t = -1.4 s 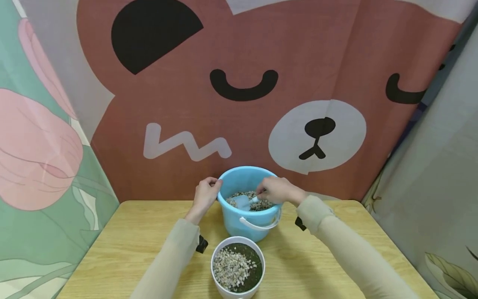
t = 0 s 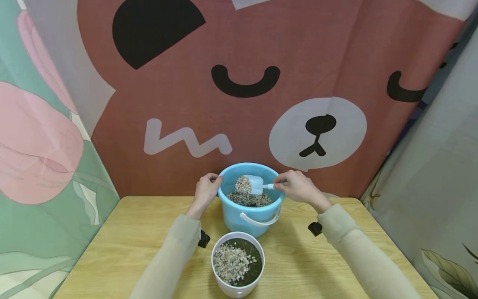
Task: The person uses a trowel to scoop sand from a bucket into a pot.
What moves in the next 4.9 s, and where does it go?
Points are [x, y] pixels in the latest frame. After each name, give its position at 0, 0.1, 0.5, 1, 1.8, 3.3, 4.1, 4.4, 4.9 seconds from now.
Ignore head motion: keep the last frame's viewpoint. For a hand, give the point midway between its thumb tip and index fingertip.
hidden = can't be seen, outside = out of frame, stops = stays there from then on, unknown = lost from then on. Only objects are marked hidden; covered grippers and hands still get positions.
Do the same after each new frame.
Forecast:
light blue plastic trowel: [260, 185] [261, 184] [264, 184] [266, 197] [258, 248] [254, 244] [256, 241] [257, 239] [259, 237]
left hand: [223, 178] [223, 177] [214, 184] [216, 229] [229, 259] stops
right hand: [275, 187] [276, 186] [281, 185] [285, 199] [276, 245] [269, 244] [275, 240] [275, 236] [277, 236]

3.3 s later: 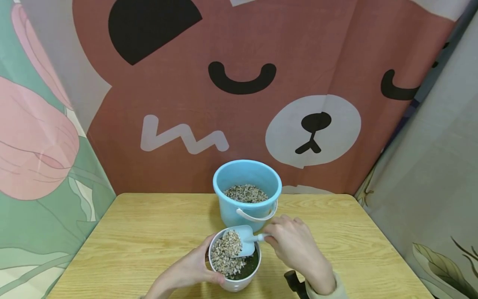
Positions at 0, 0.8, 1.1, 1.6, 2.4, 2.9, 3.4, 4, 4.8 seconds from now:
light blue plastic trowel: [250, 239] [252, 236] [253, 234] [255, 232] [254, 230] [253, 226] [254, 227] [252, 216] [266, 184]
left hand: [226, 254] [226, 254] [226, 254] [227, 254] [227, 254] [227, 254] [228, 255] [226, 255] [215, 227]
right hand: [265, 239] [270, 235] [271, 231] [273, 231] [274, 229] [274, 226] [276, 227] [276, 222] [288, 191]

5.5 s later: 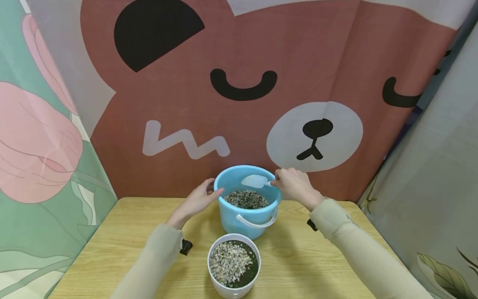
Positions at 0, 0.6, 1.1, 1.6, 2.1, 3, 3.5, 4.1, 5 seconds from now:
light blue plastic trowel: [260, 182] [256, 195] [252, 194] [252, 192] [250, 191] [248, 190] [254, 190] [249, 195] [245, 201]
right hand: [276, 187] [277, 189] [268, 188] [267, 186] [265, 185] [262, 186] [267, 185] [265, 193] [259, 200]

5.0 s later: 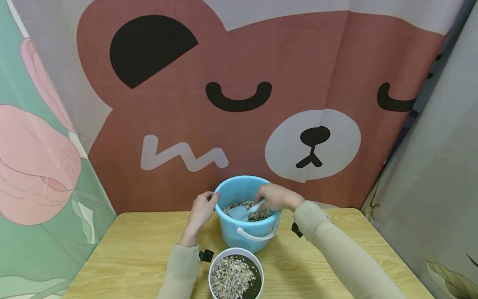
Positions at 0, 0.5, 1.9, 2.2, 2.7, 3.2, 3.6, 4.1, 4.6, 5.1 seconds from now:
light blue plastic trowel: [245, 212] [248, 202] [260, 215] [260, 237] [257, 261] [252, 267] [248, 272] [246, 269] [250, 266] [259, 259]
left hand: [221, 196] [221, 194] [210, 224] [217, 257] [223, 276] stops
right hand: [259, 210] [264, 204] [280, 220] [282, 240] [280, 262] [274, 265] [270, 267] [269, 262] [273, 253] [280, 243]

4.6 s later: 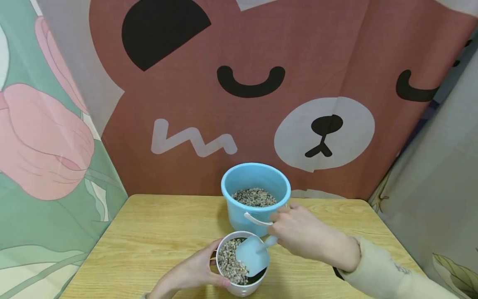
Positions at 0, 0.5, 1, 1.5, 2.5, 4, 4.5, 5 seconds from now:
light blue plastic trowel: [257, 252] [266, 245] [269, 236] [275, 201] [263, 184] [255, 198] [254, 199] [261, 188]
left hand: [232, 259] [233, 259] [233, 260] [227, 237] [228, 178] stops
right hand: [279, 240] [287, 231] [296, 229] [301, 203] [281, 183] [270, 196] [266, 198] [277, 187]

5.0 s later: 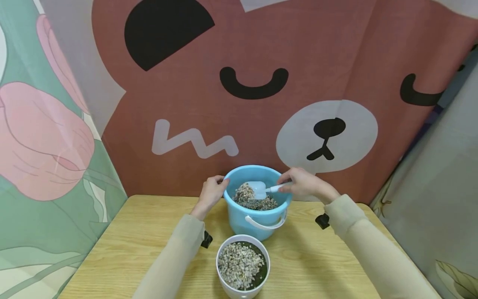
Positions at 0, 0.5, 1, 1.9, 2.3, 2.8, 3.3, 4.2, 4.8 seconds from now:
light blue plastic trowel: [262, 190] [267, 186] [273, 185] [269, 245] [264, 252] [258, 257] [259, 257] [258, 253] [265, 252]
left hand: [230, 179] [231, 179] [221, 198] [230, 262] [232, 264] stops
right hand: [279, 190] [285, 189] [292, 190] [289, 246] [284, 253] [279, 256] [280, 256] [279, 247] [284, 243]

